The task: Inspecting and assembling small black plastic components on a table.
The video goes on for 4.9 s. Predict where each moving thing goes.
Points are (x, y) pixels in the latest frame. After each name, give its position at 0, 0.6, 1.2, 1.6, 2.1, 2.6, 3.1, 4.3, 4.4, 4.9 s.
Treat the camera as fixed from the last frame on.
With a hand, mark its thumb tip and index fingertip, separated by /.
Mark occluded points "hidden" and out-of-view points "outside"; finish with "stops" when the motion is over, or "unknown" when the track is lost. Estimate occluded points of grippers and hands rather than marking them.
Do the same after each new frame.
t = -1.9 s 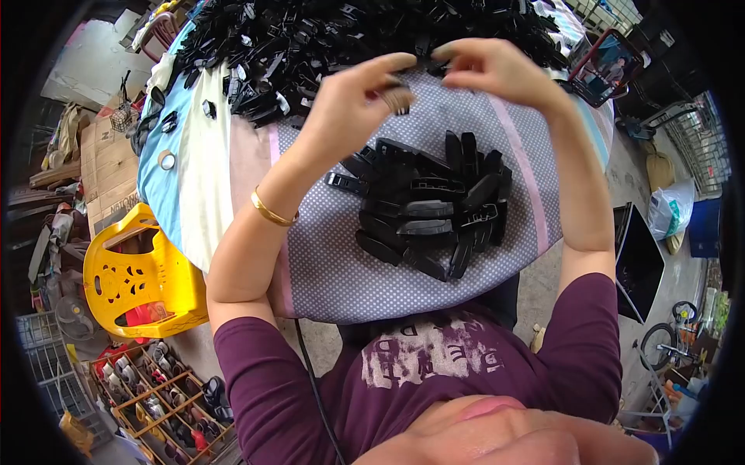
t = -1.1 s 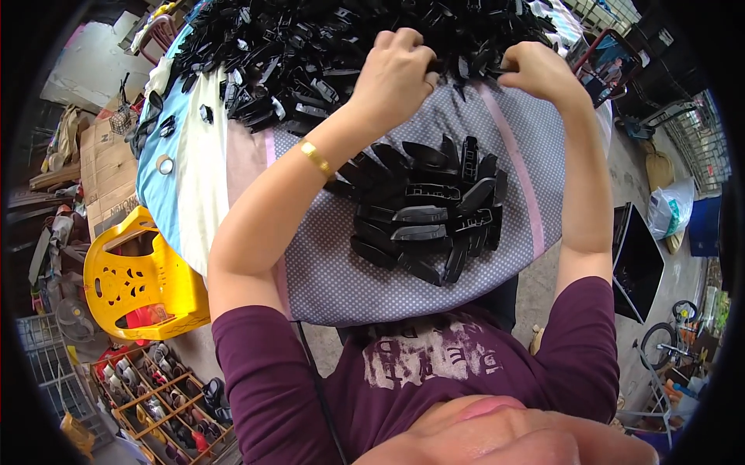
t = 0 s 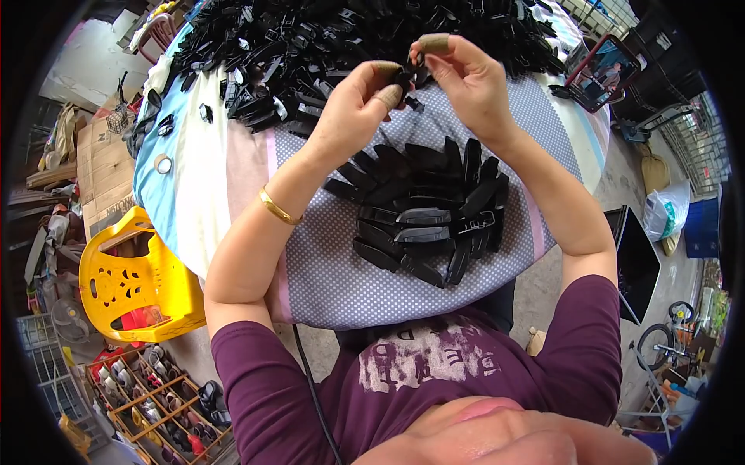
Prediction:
black plastic clip: (421, 72) (408, 81) (405, 82) hidden hidden hidden hidden hidden hidden hidden
black plastic clip: hidden hidden hidden (396, 88) (400, 93) (386, 88) (400, 85) (397, 114) (398, 131) hidden
left hand: (395, 88)/(400, 73) (394, 85)/(396, 64) (388, 79)/(398, 60) (425, 179)/(433, 148) (354, 92)/(364, 79) (375, 70)/(385, 65) (383, 93)/(382, 74) (402, 108)/(401, 65) (407, 119)/(407, 72) (347, 92)/(357, 75)
right hand: (425, 61)/(413, 42) (419, 75)/(412, 61) (402, 109)/(400, 90) (412, 90)/(408, 68) (414, 99)/(403, 82) (411, 90)/(396, 74) (408, 82)/(393, 72) (424, 86)/(414, 65) (435, 74)/(425, 52) (431, 78)/(414, 68)

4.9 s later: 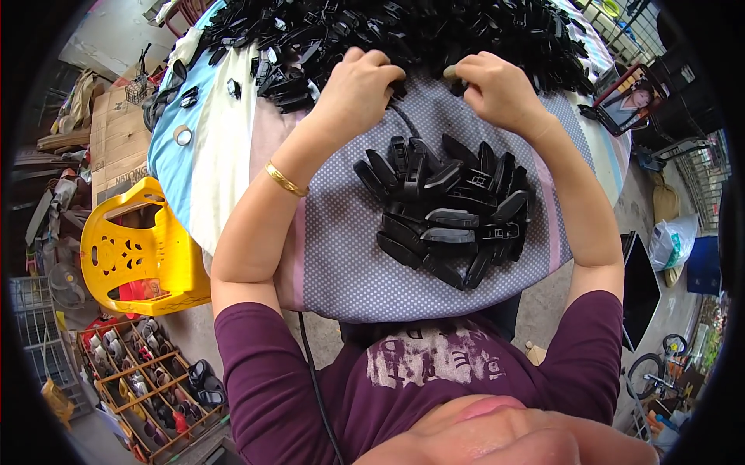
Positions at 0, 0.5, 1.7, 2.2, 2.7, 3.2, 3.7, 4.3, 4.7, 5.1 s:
black plastic clip: hidden (401, 34) (426, 66) (432, 93) hidden hidden hidden hidden hidden hidden
black plastic clip: hidden hidden hidden hidden (490, 53) (441, 63) (433, 67) stops
small black plastic piece: hidden hidden hidden hidden (386, 94) (397, 77) (410, 58) hidden hidden hidden
left hand: (386, 84)/(399, 69) (394, 86)/(401, 67) (418, 71)/(411, 38) (429, 81)/(437, 51) (384, 105)/(398, 84) (401, 88)/(412, 79) (417, 73)/(414, 49) (416, 69)/(417, 37) (425, 75)/(428, 37) (437, 81)/(439, 53)
right hand: (470, 82)/(455, 70) (395, 37)/(397, 14) (436, 68)/(428, 61) (436, 108)/(428, 90) (491, 58)/(482, 34) (456, 61)/(445, 35) (440, 84)/(432, 51) (433, 79)/(432, 62) (427, 101)/(426, 84) (425, 97)/(419, 56)

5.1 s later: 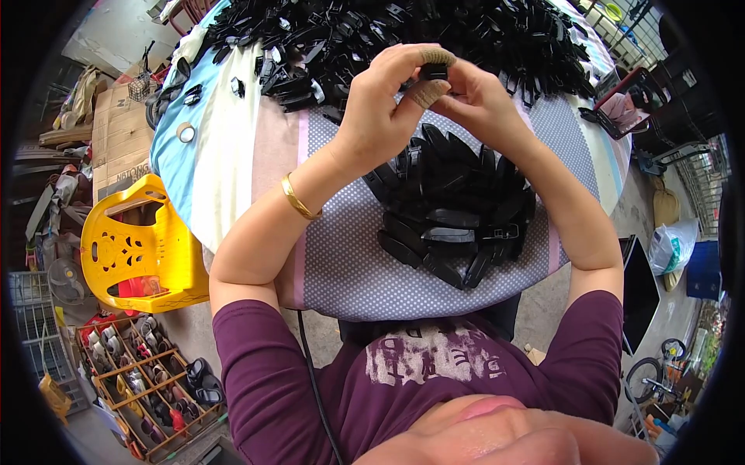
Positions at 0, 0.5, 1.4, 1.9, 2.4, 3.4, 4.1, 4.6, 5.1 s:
black plastic clip: (433, 72) (436, 110) (469, 197) (469, 197) (469, 197) (469, 197) hidden hidden hidden
black plastic clip: hidden hidden (525, 44) (422, 71) (430, 78) hidden hidden hidden hidden
black plastic clip: hidden hidden hidden hidden hidden hidden (444, 64) (433, 65) (426, 76)
small black plastic piece: hidden hidden hidden hidden hidden hidden (399, 84) (403, 68) hidden
left hand: (438, 83)/(440, 56) (472, 118)/(466, 98) (469, 98)/(456, 79) (421, 86)/(411, 67) (422, 86)/(417, 53) (453, 174)/(468, 129) (390, 94)/(398, 80) (400, 75)/(411, 57) (415, 82)/(412, 59)
right hand: (426, 98)/(420, 58) (431, 136)/(415, 52) (504, 42)/(500, 32) (437, 80)/(427, 74) (444, 79)/(430, 74) (458, 63)/(446, 45) (458, 69)/(450, 52) (439, 85)/(432, 58) (435, 100)/(432, 72)

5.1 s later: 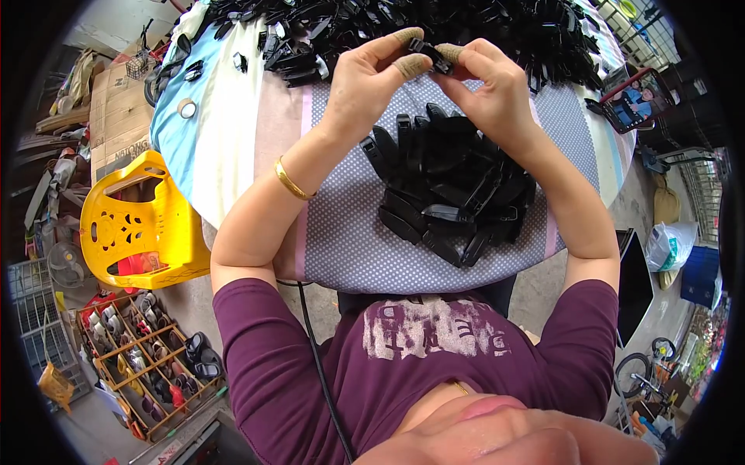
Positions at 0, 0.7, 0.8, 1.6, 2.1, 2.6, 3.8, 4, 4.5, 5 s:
black plastic clip: (433, 56) (435, 75) (447, 113) (462, 164) (462, 164) (462, 164) hidden hidden hidden hidden
black plastic clip: hidden hidden hidden (442, 60) (432, 56) (435, 55) (470, 145) (470, 145) (470, 145) hidden
small black plastic piece: hidden hidden hidden (407, 76) (411, 50) (414, 47) hidden hidden hidden hidden
black plastic clip: hidden hidden hidden hidden hidden hidden hidden hidden (470, 42) (461, 64)
small black plastic piece: hidden hidden hidden hidden hidden hidden hidden hidden (420, 55) (441, 60)
left hand: (422, 62)/(419, 39) (430, 74)/(437, 51) (453, 131)/(468, 97) (400, 93)/(403, 75) (419, 62)/(422, 48) (420, 65)/(415, 40) (440, 74)/(454, 55) (431, 79)/(445, 64) (427, 67)/(426, 45) (443, 77)/(440, 46)
right hand: (442, 81)/(440, 53) (438, 102)/(422, 78) (458, 81)/(439, 62) (450, 81)/(437, 46) (435, 69)/(428, 45) (434, 69)/(434, 47) (510, 74)/(515, 60) (503, 80)/(495, 52) (470, 54)/(474, 34) (473, 43)/(464, 30)

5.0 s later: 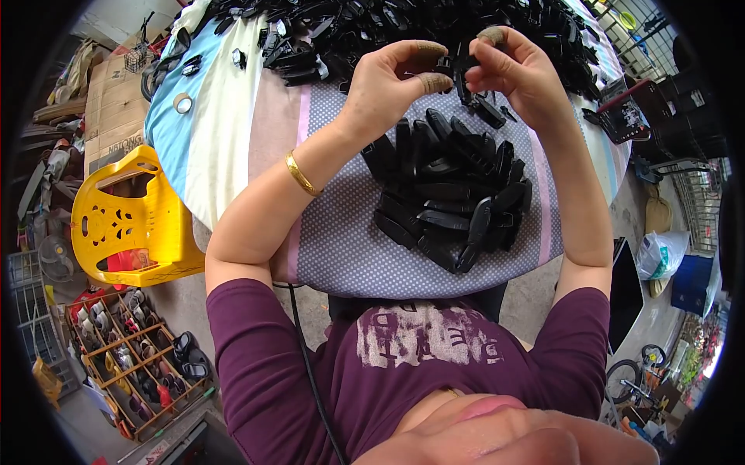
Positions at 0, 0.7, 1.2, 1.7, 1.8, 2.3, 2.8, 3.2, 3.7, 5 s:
black plastic clip: (462, 70) (446, 63) (440, 72) hidden hidden hidden hidden hidden hidden hidden
black plastic clip: hidden hidden hidden hidden hidden (501, 39) (447, 57) (446, 60) hidden hidden
left hand: (444, 82)/(442, 52) (432, 66)/(435, 42) (426, 62)/(434, 31) (459, 108)/(461, 88) (444, 89)/(449, 68) (482, 103)/(497, 91) (440, 72)/(437, 44) (429, 51)/(440, 35) (449, 109)/(463, 80) (414, 52)/(412, 26)
right hand: (476, 50)/(467, 37) (445, 65)/(447, 55) (435, 96)/(429, 84) (492, 89)/(478, 73) (487, 88)/(477, 71) (511, 43)/(500, 25) (460, 61)/(448, 49) (439, 85)/(442, 64) (538, 114)/(524, 76) (436, 49)/(423, 44)

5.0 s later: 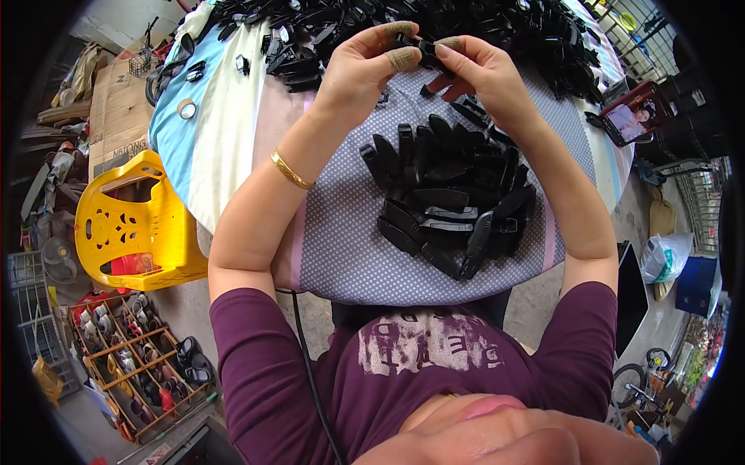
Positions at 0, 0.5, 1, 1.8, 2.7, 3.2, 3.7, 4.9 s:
black plastic clip: (428, 53) (434, 56) (434, 58) (467, 163) stops
black plastic clip: hidden hidden hidden (466, 47) (437, 52) (438, 52) (437, 51) (435, 155)
left hand: (419, 58)/(418, 31) (423, 61)/(415, 25) (416, 51)/(425, 18) (376, 89)/(381, 64) (424, 49)/(433, 41) (429, 61)/(425, 31) (422, 43)/(435, 28) (429, 56)/(420, 37)
right hand: (441, 54)/(429, 50) (441, 55)/(431, 51) (426, 82)/(422, 72) (468, 53)/(458, 27) (455, 44)/(441, 36) (448, 52)/(436, 49) (430, 81)/(430, 67) (462, 46)/(452, 23)

